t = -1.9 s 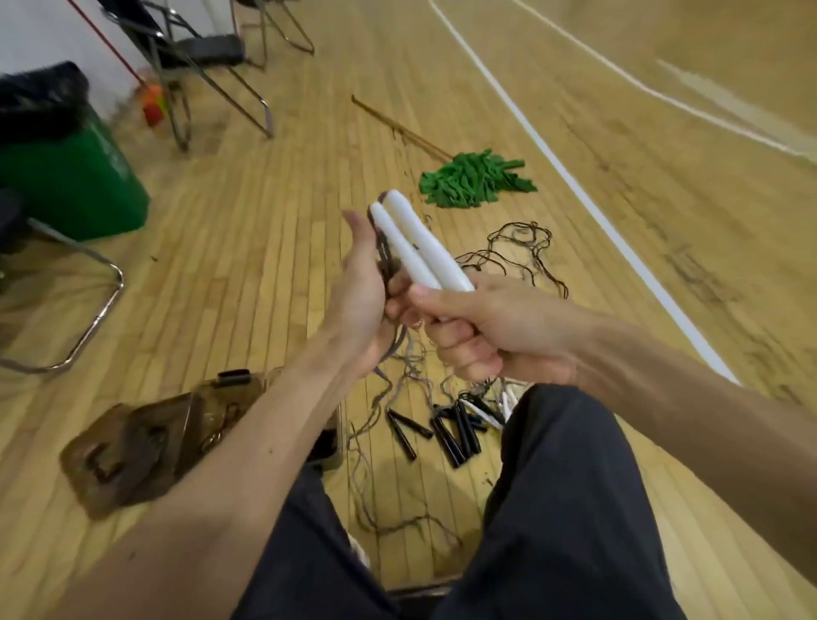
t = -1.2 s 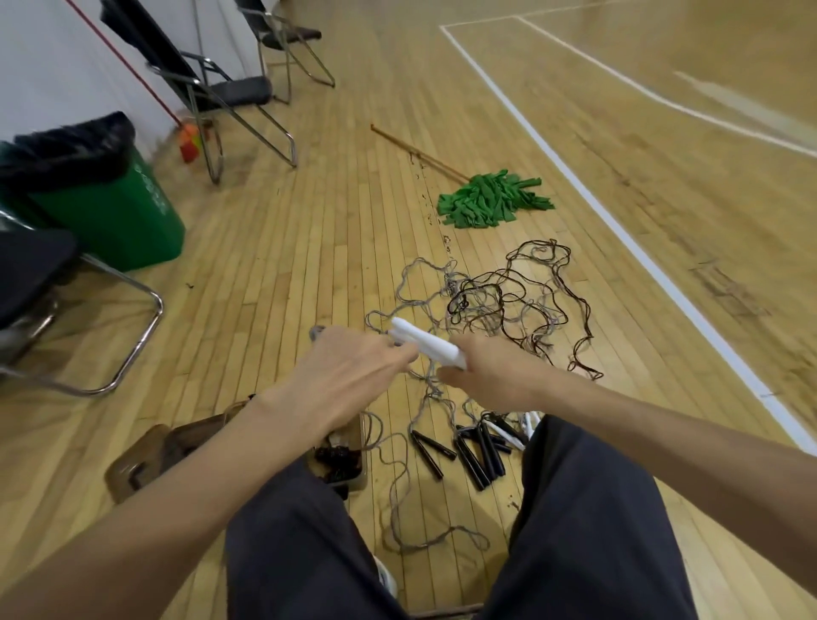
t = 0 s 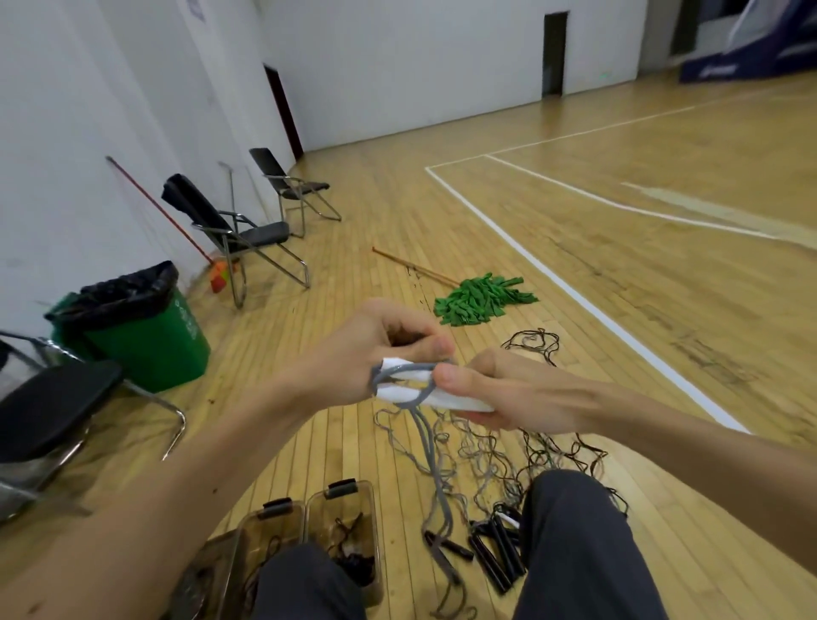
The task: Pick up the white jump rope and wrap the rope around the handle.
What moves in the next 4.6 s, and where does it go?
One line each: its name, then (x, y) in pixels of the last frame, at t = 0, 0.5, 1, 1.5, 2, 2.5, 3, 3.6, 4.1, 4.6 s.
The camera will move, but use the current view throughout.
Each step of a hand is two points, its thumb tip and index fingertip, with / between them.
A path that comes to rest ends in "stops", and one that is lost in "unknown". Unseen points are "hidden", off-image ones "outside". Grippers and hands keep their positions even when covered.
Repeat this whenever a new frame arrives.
white-handled jump rope with gray cord: (428, 387) (455, 332) (462, 314) (439, 375) (434, 366) (439, 299) (444, 285) (446, 363) (433, 410) (402, 374)
left hand: (451, 343)/(450, 375) (445, 322)/(468, 348) (459, 359)/(449, 361) (443, 339)/(438, 348) (445, 321)/(439, 326) (427, 305)/(432, 316) (425, 318)/(443, 347) (435, 361)/(406, 372) (429, 371)/(422, 376) (414, 320)/(419, 343)
right hand: (433, 367)/(489, 425) (454, 309)/(490, 367) (464, 303)/(497, 354) (435, 359)/(474, 398) (425, 386)/(494, 386) (441, 339)/(476, 347) (442, 310)/(466, 327) (454, 387)/(486, 392) (457, 436)/(490, 426) (425, 410)/(464, 407)

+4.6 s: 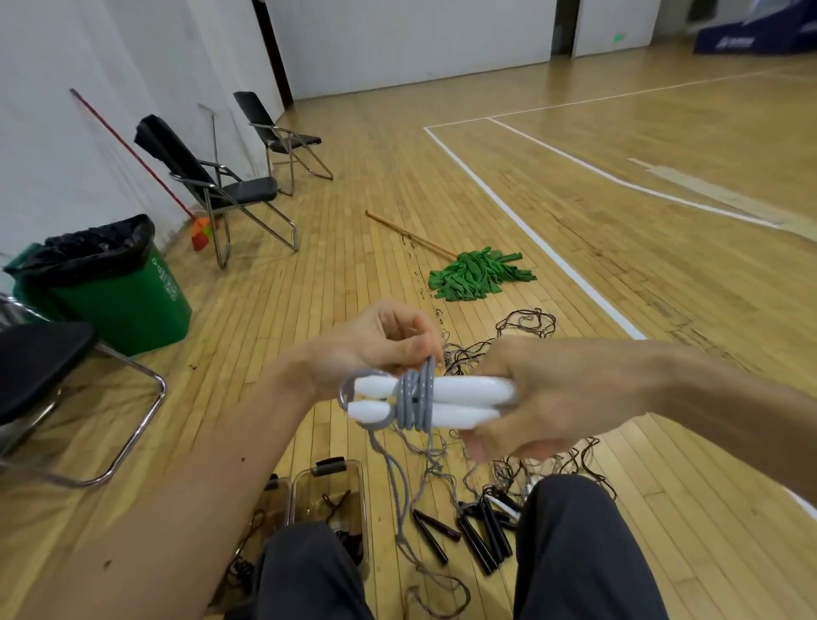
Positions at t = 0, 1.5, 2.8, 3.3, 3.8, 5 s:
white-handled jump rope with gray cord: (431, 401) (451, 415) (432, 404) (475, 302) (478, 364) (449, 460)
left hand: (450, 336)/(451, 361) (447, 430)/(432, 428) (463, 378)/(455, 379) (454, 382)/(469, 433) (462, 398)/(439, 406) (466, 381)/(477, 390)
right hand: (459, 450)/(508, 449) (451, 435)/(461, 427) (466, 460)/(478, 455) (487, 337)/(500, 341) (497, 384)/(510, 389) (492, 502)/(515, 500)

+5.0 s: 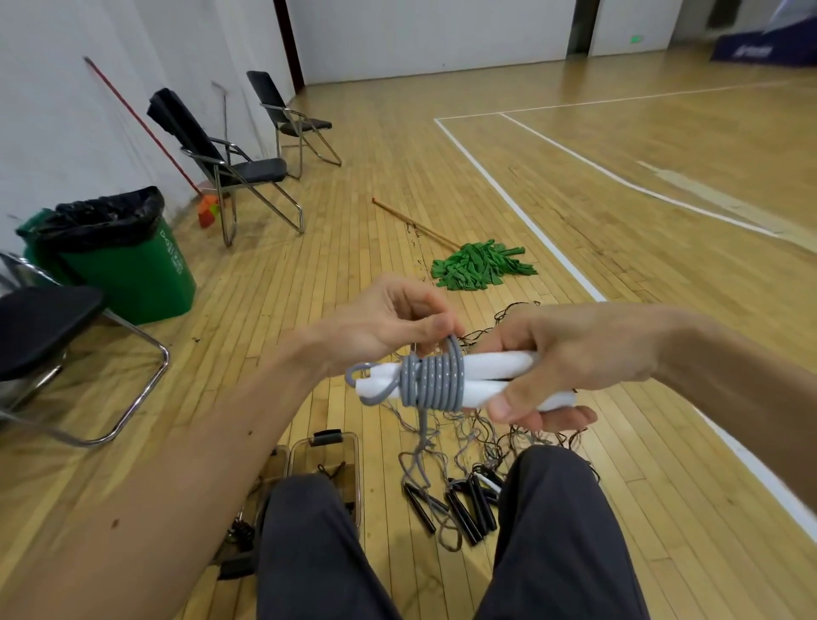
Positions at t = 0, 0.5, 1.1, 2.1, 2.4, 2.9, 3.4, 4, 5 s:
white-handled jump rope with gray cord: (449, 382) (436, 321) (473, 271) (459, 384) (468, 412) (470, 386) (473, 265) (471, 292) (452, 402)
left hand: (468, 317)/(476, 330) (435, 324)/(450, 328) (463, 334)/(476, 357) (483, 367)/(469, 362) (493, 377)/(487, 370) (485, 324)/(492, 344) (456, 313)/(483, 353) (483, 338)/(463, 374) (483, 378)/(470, 374)
right hand: (484, 415)/(504, 412) (466, 355)/(465, 365) (490, 295)/(494, 301) (477, 391)/(502, 399) (495, 422)/(519, 421) (514, 414)/(523, 414) (504, 315)/(480, 308) (486, 316)/(488, 323) (482, 418)/(502, 422)

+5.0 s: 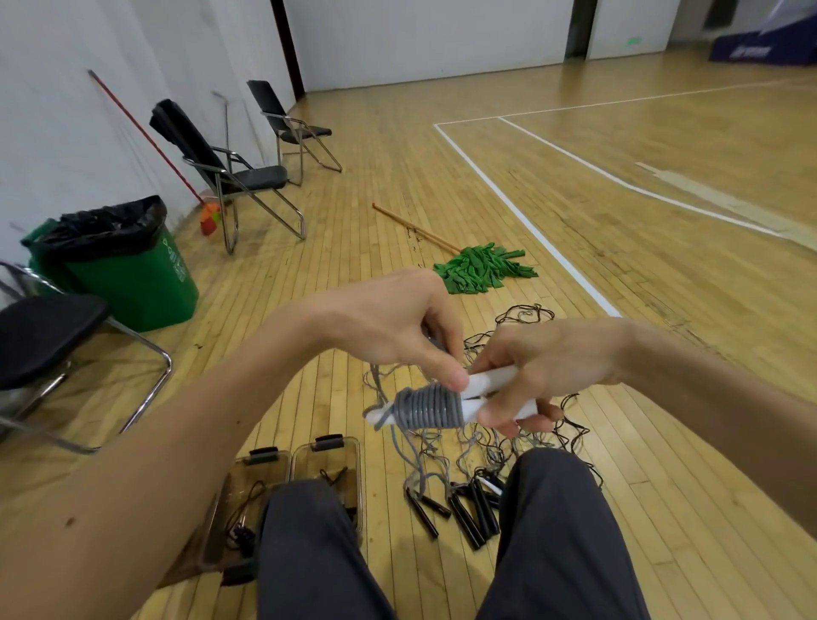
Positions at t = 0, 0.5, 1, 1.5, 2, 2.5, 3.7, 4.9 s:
white-handled jump rope with gray cord: (444, 404) (429, 358) (450, 328) (493, 275) (468, 317) (420, 406) (472, 254) (424, 408)
left hand: (474, 380)/(461, 377) (466, 316)/(465, 335) (441, 331)/(451, 311) (440, 339)/(440, 366) (447, 343)/(429, 351) (453, 386)/(441, 375) (436, 312)/(440, 357) (462, 368)/(458, 358)
right hand: (475, 420)/(495, 424) (466, 398)/(448, 396) (436, 384)/(459, 395) (480, 320)/(478, 321) (459, 355)/(467, 356) (448, 451)/(468, 444) (462, 315)/(452, 314) (463, 441)/(487, 432)

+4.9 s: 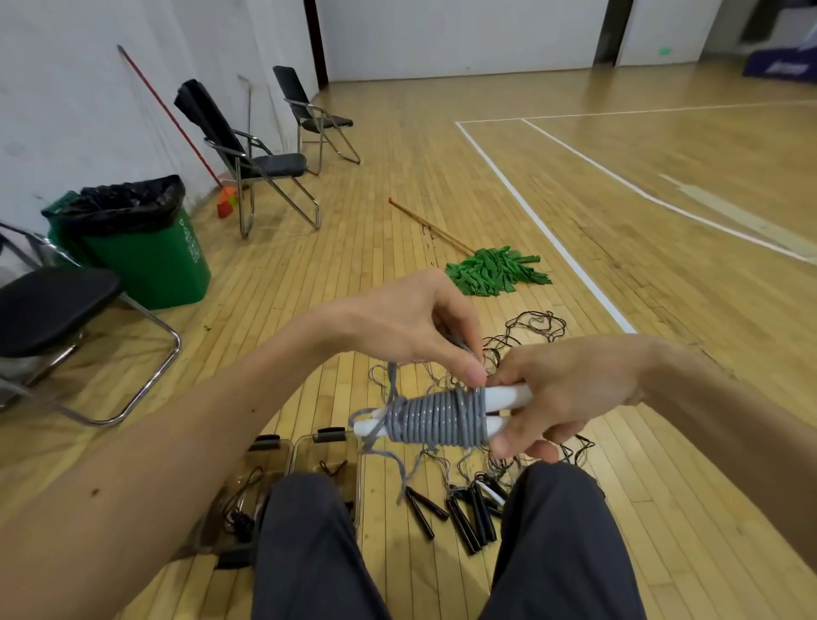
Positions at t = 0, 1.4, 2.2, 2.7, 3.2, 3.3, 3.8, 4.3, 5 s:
white-handled jump rope with gray cord: (446, 417) (462, 331) (435, 412) (422, 454) (454, 328) (480, 300) (474, 370) (446, 424) (441, 371)
left hand: (488, 378)/(484, 367) (470, 382)/(459, 392) (513, 361)/(478, 355) (530, 351)/(473, 381) (456, 342)/(472, 379) (459, 351)/(466, 394) (469, 385)/(444, 384) (483, 396)/(443, 376) (465, 351)/(463, 363)
right hand: (484, 454)/(511, 448) (482, 369)/(487, 376) (477, 467)/(482, 450) (490, 501)/(501, 481) (477, 399)/(483, 388) (482, 359)/(500, 358) (490, 411)/(502, 410) (479, 465)/(507, 456) (475, 417)/(465, 409)

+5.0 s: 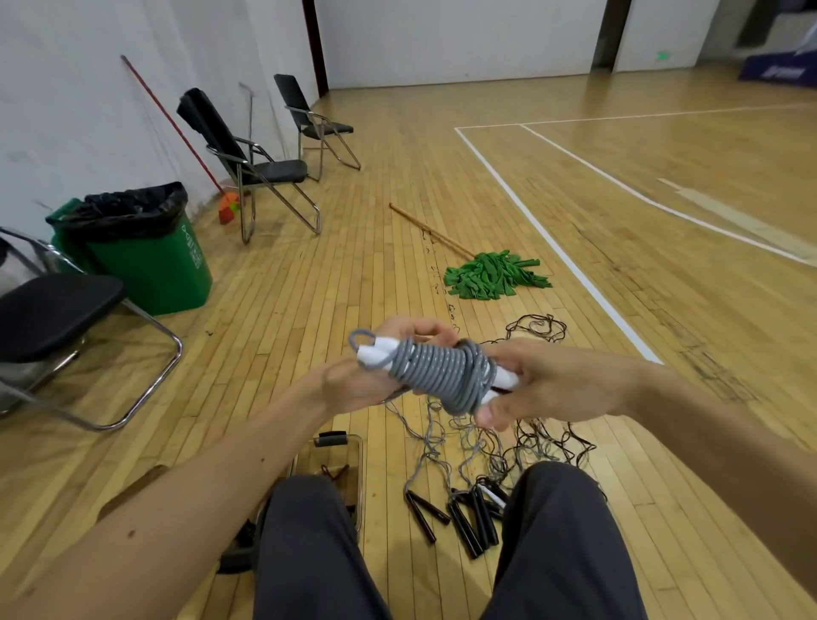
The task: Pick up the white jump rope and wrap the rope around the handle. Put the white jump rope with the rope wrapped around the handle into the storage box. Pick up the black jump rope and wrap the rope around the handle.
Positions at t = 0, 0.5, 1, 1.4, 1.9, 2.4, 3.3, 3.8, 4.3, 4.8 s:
white-handled jump rope with gray cord: (440, 371) (444, 353) (333, 377) (279, 406) (309, 466) (323, 484) (333, 488) (333, 488) (333, 488) hidden
black-handled jump rope with gray cord: (425, 513) (425, 513) (425, 513) (425, 513) (425, 513) (425, 513) (418, 516) (427, 510) (453, 326) (509, 235)
left hand: (463, 352)/(461, 363) (430, 375)/(448, 361) (333, 348)/(344, 357) (278, 391)/(280, 396) (310, 461)/(311, 469) (323, 481)/(319, 488) (415, 488)/(410, 497) (419, 460)/(418, 465) (430, 269)/(431, 293) (490, 96)/(440, 99)
right hand: (474, 415)/(464, 407) (465, 390)/(456, 374) (364, 427)/(348, 344) (263, 417)/(292, 391) (310, 463)/(322, 464) (326, 484)/(335, 487) (413, 518)/(424, 499) (416, 491)/(413, 476) (419, 302)/(419, 309) (459, 134)/(450, 173)

